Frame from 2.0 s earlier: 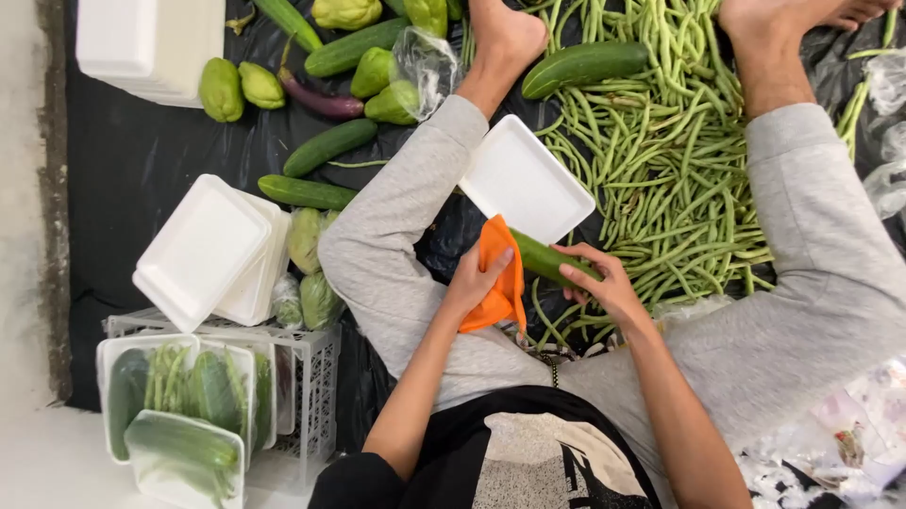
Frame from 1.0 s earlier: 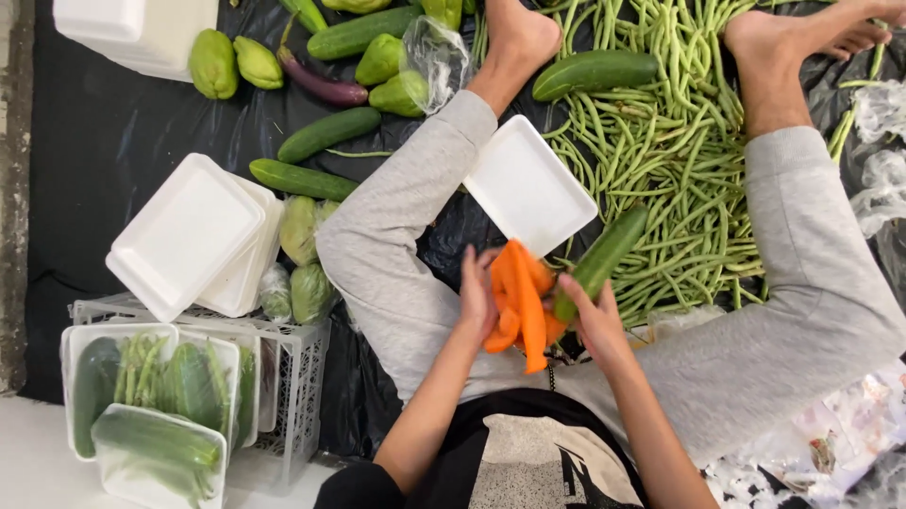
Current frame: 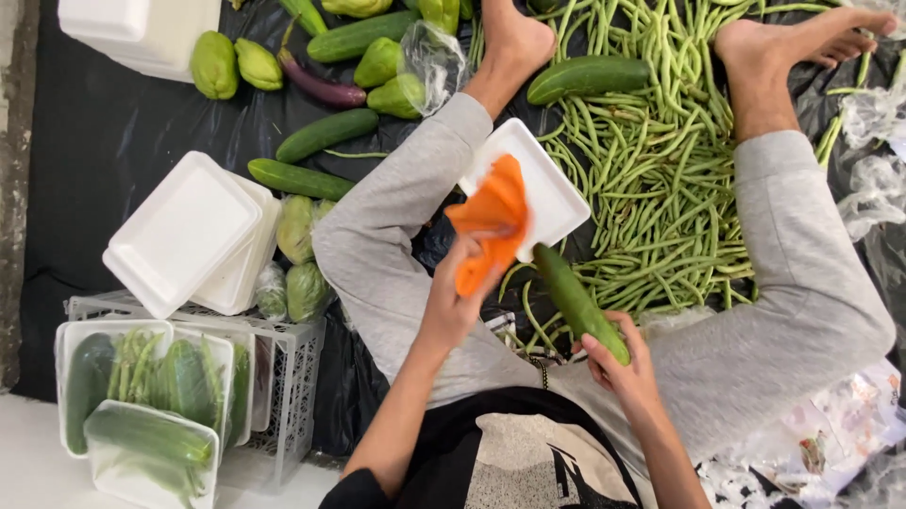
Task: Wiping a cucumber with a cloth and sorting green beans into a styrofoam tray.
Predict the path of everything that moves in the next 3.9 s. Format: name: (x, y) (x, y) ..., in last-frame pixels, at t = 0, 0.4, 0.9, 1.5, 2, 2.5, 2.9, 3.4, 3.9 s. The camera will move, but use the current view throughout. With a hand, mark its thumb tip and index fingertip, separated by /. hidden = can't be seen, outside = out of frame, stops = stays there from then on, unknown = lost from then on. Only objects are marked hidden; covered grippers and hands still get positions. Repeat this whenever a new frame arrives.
green cucumber: (580, 304) (573, 319) (563, 343) (654, 339) (624, 294) (466, 241) (510, 249) (503, 251) hidden
orange cloth: (493, 222) (548, 349) (530, 291) (566, 316) (527, 306) (523, 291) (533, 292) (567, 293) (535, 243)
left hand: (502, 273)/(479, 270) (544, 350)/(551, 298) (471, 255)/(499, 271) (538, 324)/(541, 311) (504, 272)/(510, 268) (446, 210)/(480, 212) (495, 222)/(514, 218) (486, 221)/(528, 236) (484, 232)/(520, 232)
right hand: (584, 341)/(591, 318) (610, 374)/(574, 338) (558, 385)/(575, 324) (624, 366)/(646, 312) (632, 268)/(616, 259) (525, 321)/(521, 299) (539, 314)/(531, 304) (599, 296)/(609, 288) (503, 354)/(496, 328)

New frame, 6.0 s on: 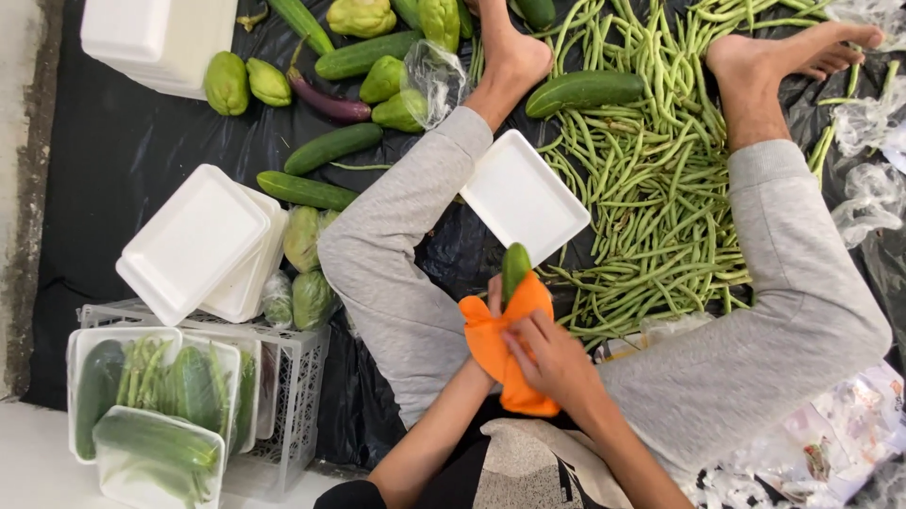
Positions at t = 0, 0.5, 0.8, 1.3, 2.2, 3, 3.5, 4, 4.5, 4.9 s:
green cucumber: (517, 283) (531, 338) (516, 250) (520, 285) (509, 270) (519, 257) (537, 284) (544, 342) (508, 298) (542, 380)
orange cloth: (510, 339) (522, 272) (517, 292) (518, 314) (504, 340) (517, 285) (532, 332) (565, 289) (525, 323) (551, 316)
left hand: (530, 302)/(523, 273) (500, 281)/(515, 267) (491, 271)/(503, 264) (506, 265)/(532, 275) (487, 258)/(516, 264) (511, 285)/(531, 281) (512, 287)/(548, 280) (527, 304)/(549, 311) (488, 282)/(506, 281) (526, 276)/(564, 297)
right hand: (511, 338)/(515, 333) (523, 276)/(526, 259) (511, 329)/(514, 301) (522, 330)/(532, 321) (517, 369)/(508, 340) (516, 321)/(515, 296) (538, 334)/(559, 302) (567, 261)/(557, 251) (556, 369)/(519, 318) (571, 305)/(571, 279)

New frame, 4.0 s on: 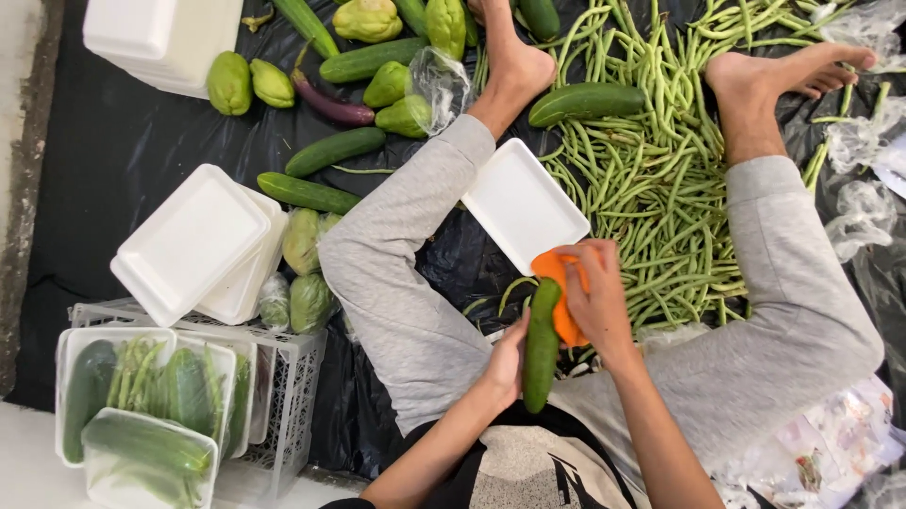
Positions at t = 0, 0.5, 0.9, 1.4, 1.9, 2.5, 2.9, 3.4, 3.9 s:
green cucumber: (541, 345) (505, 300) (539, 383) (513, 269) (543, 282) (533, 285) (524, 294) (538, 350) (530, 301)
orange cloth: (563, 293) (523, 326) (550, 319) (518, 311) (542, 346) (532, 337) (534, 340) (559, 288) (521, 357)
left hand: (525, 307)/(546, 314) (486, 284)/(503, 283) (525, 280)/(562, 301) (510, 283)/(552, 297) (522, 297)/(553, 293) (522, 309)/(537, 296) (504, 293)/(534, 289) (531, 305)/(546, 302) (511, 275)/(520, 275)
right hand: (566, 266)/(556, 256) (553, 372)/(518, 321) (570, 309)/(570, 283) (519, 331)/(537, 308) (534, 367)/(542, 332) (545, 337)/(539, 312) (544, 366)/(543, 341) (568, 298)/(564, 275) (525, 371)/(536, 353)

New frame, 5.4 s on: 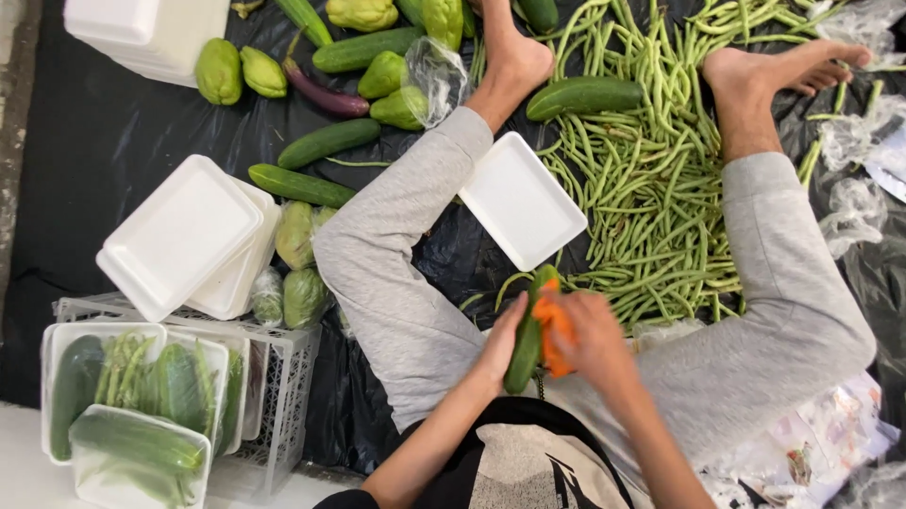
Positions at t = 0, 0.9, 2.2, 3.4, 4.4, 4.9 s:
green cucumber: (529, 331) (533, 312) (540, 357) (530, 342) (525, 355) (514, 301)
orange cloth: (552, 325) (539, 351) (573, 318) (570, 320) (574, 316) (542, 359)
left hand: (525, 294)/(536, 296) (510, 284)/(525, 281) (539, 316)/(561, 326) (548, 317)/(541, 305) (547, 328)/(553, 312) (489, 277)/(519, 278)
right hand: (548, 326)/(547, 300) (516, 360)/(532, 339) (564, 301)/(571, 283) (565, 302)/(559, 283) (564, 306)/(575, 293) (523, 380)/(520, 350)

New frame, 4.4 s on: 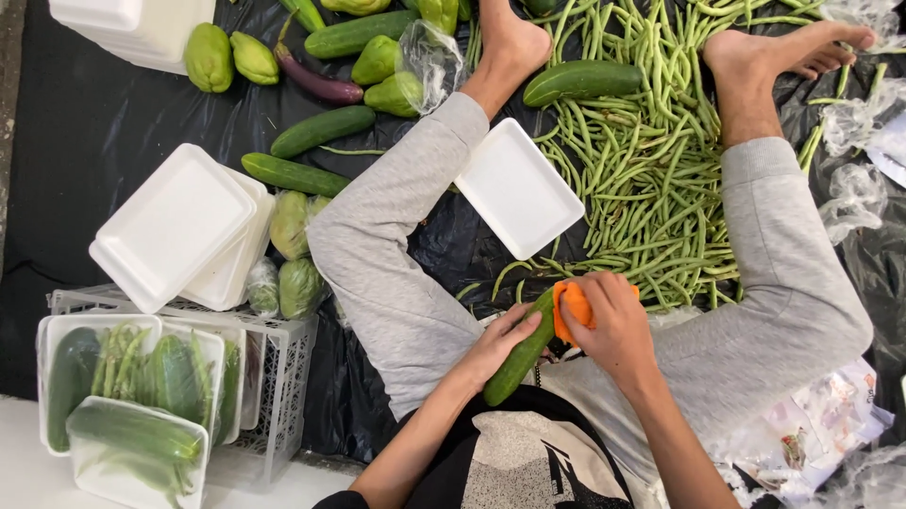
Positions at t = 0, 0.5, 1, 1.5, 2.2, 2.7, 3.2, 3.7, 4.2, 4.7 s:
green cucumber: (522, 348) (510, 293) (534, 309) (502, 282) (537, 341) (519, 310) (538, 345) (543, 327) (520, 307) (547, 354)
orange cloth: (572, 308) (539, 352) (557, 284) (529, 319) (589, 312) (530, 350) (579, 322) (581, 321) (549, 355) (580, 306)
left hand: (544, 321)/(550, 304) (485, 269)/(516, 270) (516, 273)/(536, 269) (479, 253)/(496, 245) (530, 305)/(561, 326) (504, 283)/(532, 288) (535, 296)/(551, 309) (528, 299)/(556, 309) (497, 280)/(516, 277) (550, 306)/(565, 311)
right hand: (561, 298)/(572, 285) (520, 374)/(517, 343) (551, 279)/(557, 259) (509, 345)/(500, 333) (586, 320)/(584, 290) (519, 373)/(512, 349) (539, 324)/(550, 324) (570, 303)/(576, 297) (514, 374)/(516, 359) (559, 311)/(573, 297)

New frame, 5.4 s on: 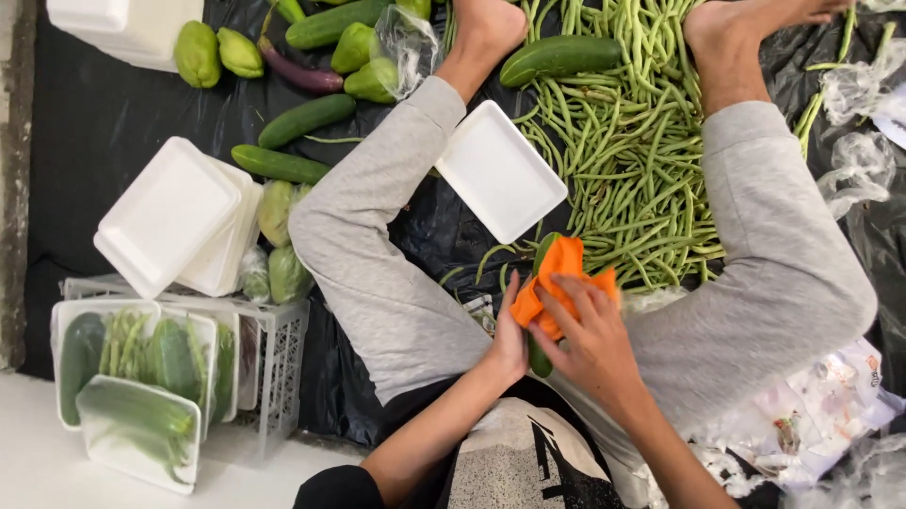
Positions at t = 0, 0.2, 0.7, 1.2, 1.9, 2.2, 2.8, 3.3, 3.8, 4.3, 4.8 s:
green cucumber: (542, 308) (546, 316) (540, 324) (524, 273) (533, 305) (524, 269) (539, 328) (521, 285) (535, 334) (527, 293) (527, 262)
orange cloth: (559, 286) (551, 308) (559, 247) (542, 302) (529, 245) (518, 331) (564, 254) (523, 339) (560, 272) (534, 350) (528, 306)
left hand: (520, 272)/(551, 275) (519, 287)/(546, 288) (534, 287)/(550, 286) (503, 254)/(513, 247) (514, 262)/(542, 271) (501, 239)/(520, 254) (542, 282)/(557, 308) (494, 250)/(509, 255) (532, 285)/(555, 305) (499, 264)/(526, 260) (507, 243)/(534, 258)
right hand: (532, 325)/(538, 297) (519, 343)/(524, 321) (541, 257)/(553, 244) (536, 351)/(512, 329) (560, 259)/(533, 235) (498, 354)/(507, 334) (572, 260)/(561, 253) (505, 364)/(496, 350) (555, 268)/(552, 248) (506, 370)/(504, 351) (514, 339)/(505, 306)

